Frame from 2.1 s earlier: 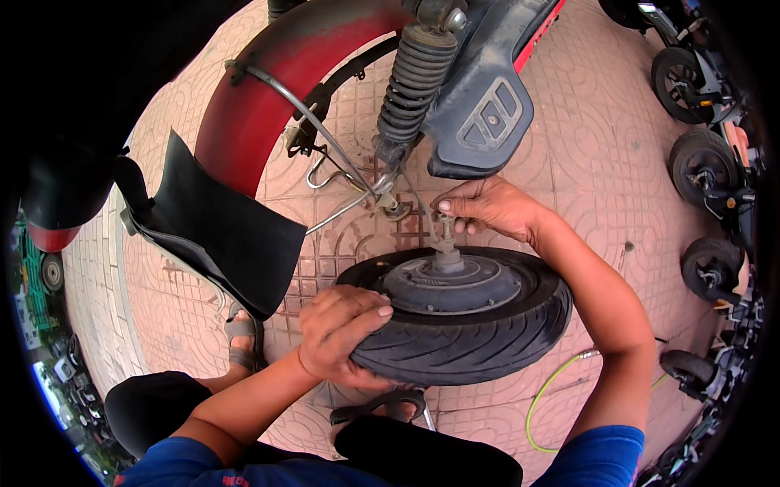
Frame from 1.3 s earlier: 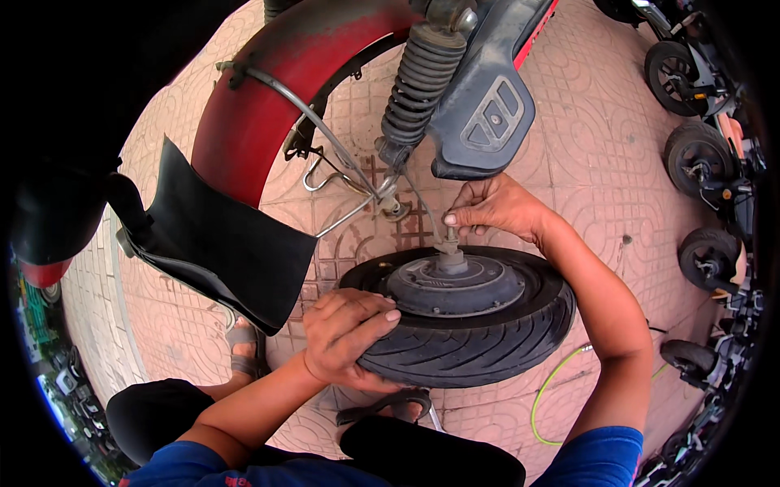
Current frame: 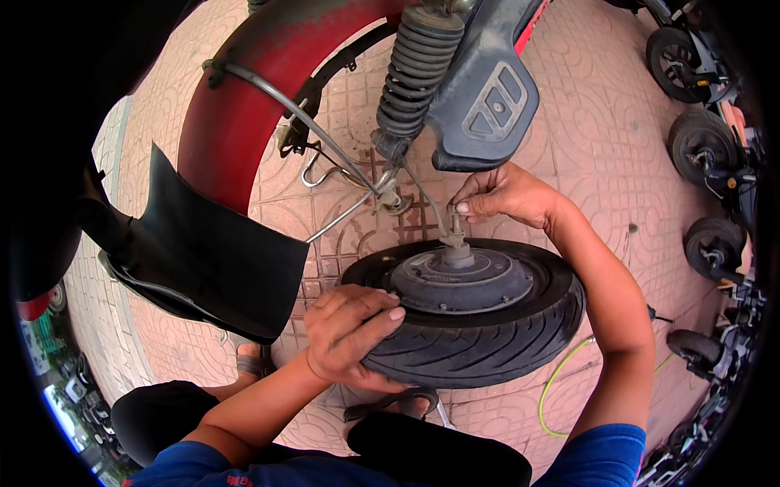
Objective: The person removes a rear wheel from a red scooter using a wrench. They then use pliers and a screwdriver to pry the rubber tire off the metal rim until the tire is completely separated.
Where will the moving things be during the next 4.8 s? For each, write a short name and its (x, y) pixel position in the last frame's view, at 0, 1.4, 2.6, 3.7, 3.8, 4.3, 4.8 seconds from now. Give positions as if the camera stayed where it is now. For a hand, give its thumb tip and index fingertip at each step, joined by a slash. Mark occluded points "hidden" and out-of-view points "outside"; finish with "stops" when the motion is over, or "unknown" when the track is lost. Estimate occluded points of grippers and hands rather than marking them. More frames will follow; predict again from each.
scooter wheel with black tire: (462, 309) (479, 314) (500, 297) (498, 289) (501, 290) (508, 292) (480, 295)
small metal axle nut: (453, 208) (565, 211) stops
red-handled pliers: hidden (464, 397) (455, 372) (516, 371) (516, 371) (517, 365) (564, 339)
yellow-handled screwdriver: hidden (431, 392) (433, 394) (494, 380) stops
orange-handled screwdriver: hidden hidden (426, 424) outside (504, 472) stops
left hand: (418, 367)/(403, 311) (425, 359)/(414, 295) (483, 305)/(456, 218) (475, 300)/(458, 216) (475, 303)/(458, 222) (466, 323)/(455, 249) (416, 328)/(400, 255)
right hand: (456, 209)/(457, 208) (586, 212)/(586, 204) (420, 354)/(433, 347) (509, 385)/(520, 385) (501, 380)/(511, 381) (504, 371)/(502, 372) (560, 339)/(557, 334)

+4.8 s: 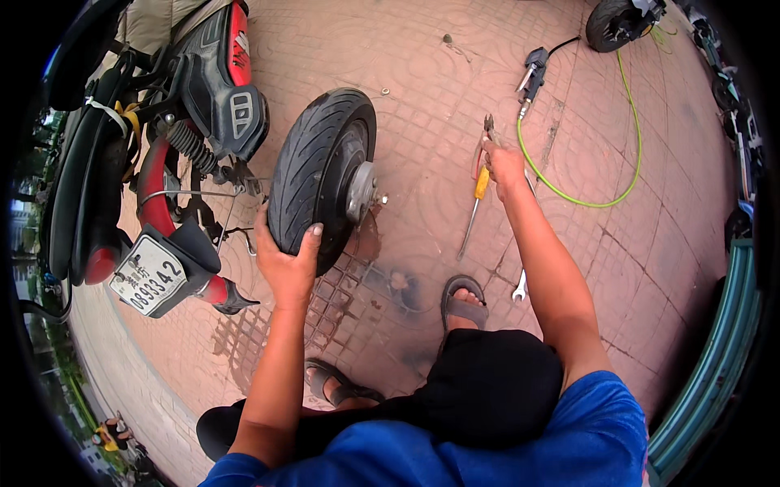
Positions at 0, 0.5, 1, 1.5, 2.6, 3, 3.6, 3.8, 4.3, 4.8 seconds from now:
scooter wheel with black tire: (324, 177) (334, 209) (333, 225) (349, 205) (351, 220) (325, 260) (346, 205) (346, 210) (322, 237) (344, 234)
red-handled pliers: (486, 140) (416, 109) (399, 151) (388, 110) (383, 159) (381, 173) (377, 109) (366, 117) (401, 180) (412, 177)
left hand: (311, 227)/(268, 208) (271, 277)/(295, 267) (263, 282)/(290, 269) (296, 272)/(313, 253) (301, 281)/(323, 273) (251, 297)/(268, 287) (293, 264)/(310, 253) (316, 261)/(332, 254) (315, 213)/(309, 199) (348, 187)/(346, 176)
right hand: (483, 144)/(482, 145) (403, 99)/(397, 98) (369, 131)/(385, 157) (365, 113)/(381, 126) (368, 123)/(382, 143) (350, 177)/(373, 190) (356, 132)/(393, 138) (346, 141)/(395, 130) (374, 182)/(396, 173) (400, 190)/(403, 170)

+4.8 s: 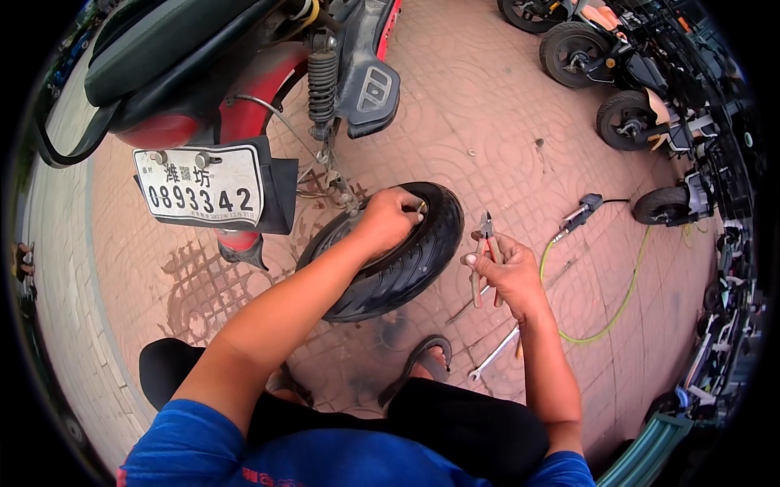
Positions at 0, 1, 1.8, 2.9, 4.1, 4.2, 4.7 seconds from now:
red-handled pliers: (486, 253) (441, 205) (440, 204) (441, 204) (445, 197) stops
right hand: (473, 257)/(476, 240) (476, 207)/(453, 196) (476, 204)/(454, 195) (478, 205)/(456, 195) (469, 184)/(452, 189) stops

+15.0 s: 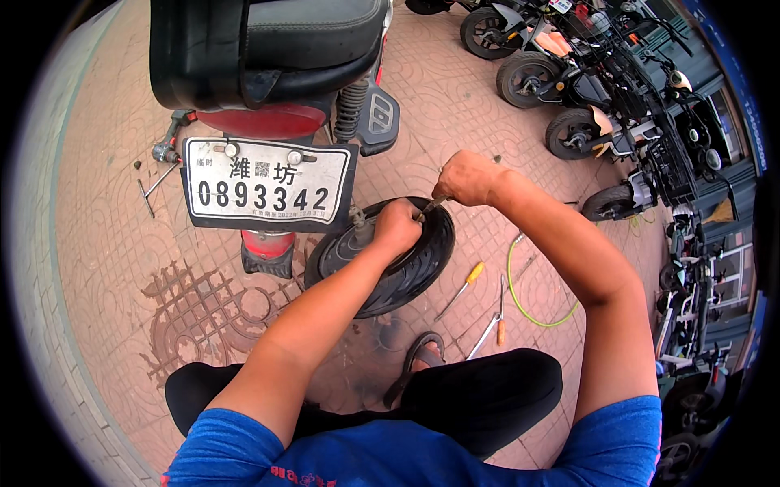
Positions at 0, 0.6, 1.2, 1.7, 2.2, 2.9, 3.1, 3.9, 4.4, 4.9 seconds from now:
red-handled pliers: (431, 206) (433, 206) (432, 205) (432, 206) (432, 205) (431, 205) (431, 205) (433, 209) (468, 171) (521, 220)
left hand: (415, 221)/(417, 219) (415, 221)/(416, 219) (414, 221)/(416, 219) (415, 220)/(417, 219) (416, 222)/(417, 220) (414, 221)/(416, 219) (414, 221)/(415, 218) (415, 221)/(417, 220) (419, 218)/(414, 209) (394, 318)/(380, 270)
right hand: (451, 190)/(444, 197) (451, 192)/(446, 196) (451, 191)/(445, 196) (450, 192)/(444, 197) (450, 193)/(446, 197) (450, 193)/(447, 195) (450, 192)/(446, 197) (454, 194)/(448, 199) (465, 187)/(459, 177) (421, 283)/(413, 246)

